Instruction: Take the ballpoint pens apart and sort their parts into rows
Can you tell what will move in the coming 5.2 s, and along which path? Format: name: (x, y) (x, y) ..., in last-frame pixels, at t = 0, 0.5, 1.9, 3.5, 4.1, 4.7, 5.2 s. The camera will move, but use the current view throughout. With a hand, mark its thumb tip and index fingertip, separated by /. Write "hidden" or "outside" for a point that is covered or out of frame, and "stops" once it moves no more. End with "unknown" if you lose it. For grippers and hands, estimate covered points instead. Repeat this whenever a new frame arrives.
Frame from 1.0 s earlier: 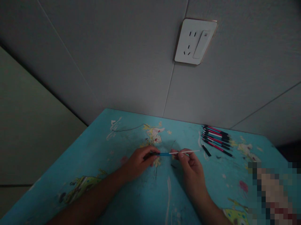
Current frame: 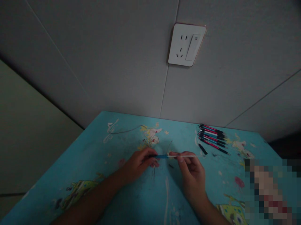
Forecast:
blue pen barrel: (159, 157) (157, 153) (158, 155) (169, 220) outside outside (171, 173)
white ink refill: (182, 156) (169, 150) hidden hidden hidden hidden hidden
small pen spring: (171, 166) hidden (170, 157) hidden hidden hidden hidden
left hand: (155, 159)/(157, 156) (153, 155)/(155, 153) (154, 156)/(158, 154) outside outside outside (153, 165)/(158, 163)
right hand: (179, 158)/(180, 157) (170, 160)/(168, 153) (174, 158)/(169, 155) outside unknown

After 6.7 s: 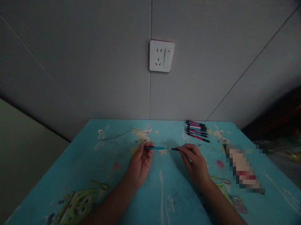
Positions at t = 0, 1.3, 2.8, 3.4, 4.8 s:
blue pen barrel: (156, 148) (155, 150) (156, 150) (158, 159) (170, 156)
black pen grip sleeve: (175, 149) (168, 155) (170, 156) (167, 163) (181, 148)
left hand: (144, 145)/(147, 144) (150, 148)/(152, 145) (149, 149)/(152, 146) (155, 158)/(157, 154) (161, 165)/(162, 159)
right hand: (183, 154)/(177, 148) (172, 159)/(169, 156) (173, 159)/(170, 157) (167, 164)/(164, 161) (182, 149)/(178, 149)

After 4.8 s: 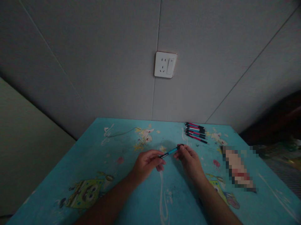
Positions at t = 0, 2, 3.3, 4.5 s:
blue pen barrel: (170, 153) hidden (162, 148) (163, 153)
black pen grip sleeve: (180, 146) hidden (174, 149) (174, 154)
right hand: (181, 147)/(177, 147) (215, 146)/(212, 144) (181, 152)/(178, 149) (180, 155)/(178, 151)

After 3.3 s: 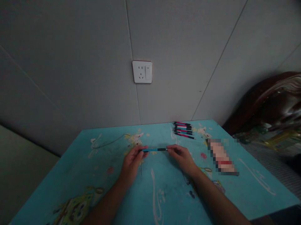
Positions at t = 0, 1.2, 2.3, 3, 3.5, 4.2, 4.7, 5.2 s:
blue pen barrel: (150, 150) (153, 151) (152, 153) (152, 154) (157, 159) (164, 161) (168, 147) (174, 138)
black pen grip sleeve: (162, 149) (164, 154) (163, 157) (164, 154) (167, 156) (174, 151) (178, 149) (183, 141)
left hand: (143, 152)/(145, 148) (146, 154)/(146, 153) (144, 152)/(146, 152) (145, 152)/(151, 154) (151, 161)/(155, 160) (158, 169)/(164, 162) outside (138, 161)/(141, 159)
right hand: (169, 150)/(167, 148) (169, 154)/(167, 150) (168, 160)/(167, 161) (170, 157)/(169, 157) (173, 158)/(176, 165) (171, 166)/(169, 160) (173, 150)/(173, 145) (181, 142)/(188, 132)

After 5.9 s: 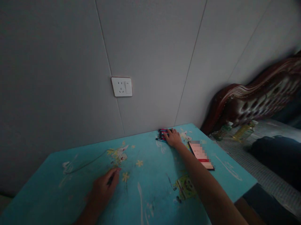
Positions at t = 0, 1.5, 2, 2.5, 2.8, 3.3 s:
right hand: (165, 133)/(168, 129) (159, 139)/(157, 134) (162, 143)/(160, 135) (159, 159)/(155, 156) (161, 154)/(157, 154) (174, 153)/(170, 149)

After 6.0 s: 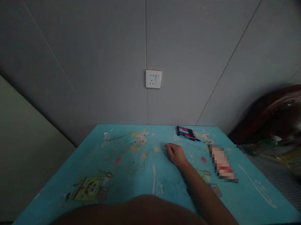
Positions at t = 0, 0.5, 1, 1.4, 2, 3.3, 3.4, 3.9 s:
red pen with black grip: (191, 137) (191, 137) (191, 137) (192, 138) (190, 134) (148, 159) stops
right hand: (168, 146)/(167, 151) (168, 146)/(166, 149) (174, 142)/(172, 144) (199, 142)/(198, 138) (195, 140)/(195, 139) (159, 156)/(157, 159) (158, 157)/(156, 155) (159, 155)/(158, 154)

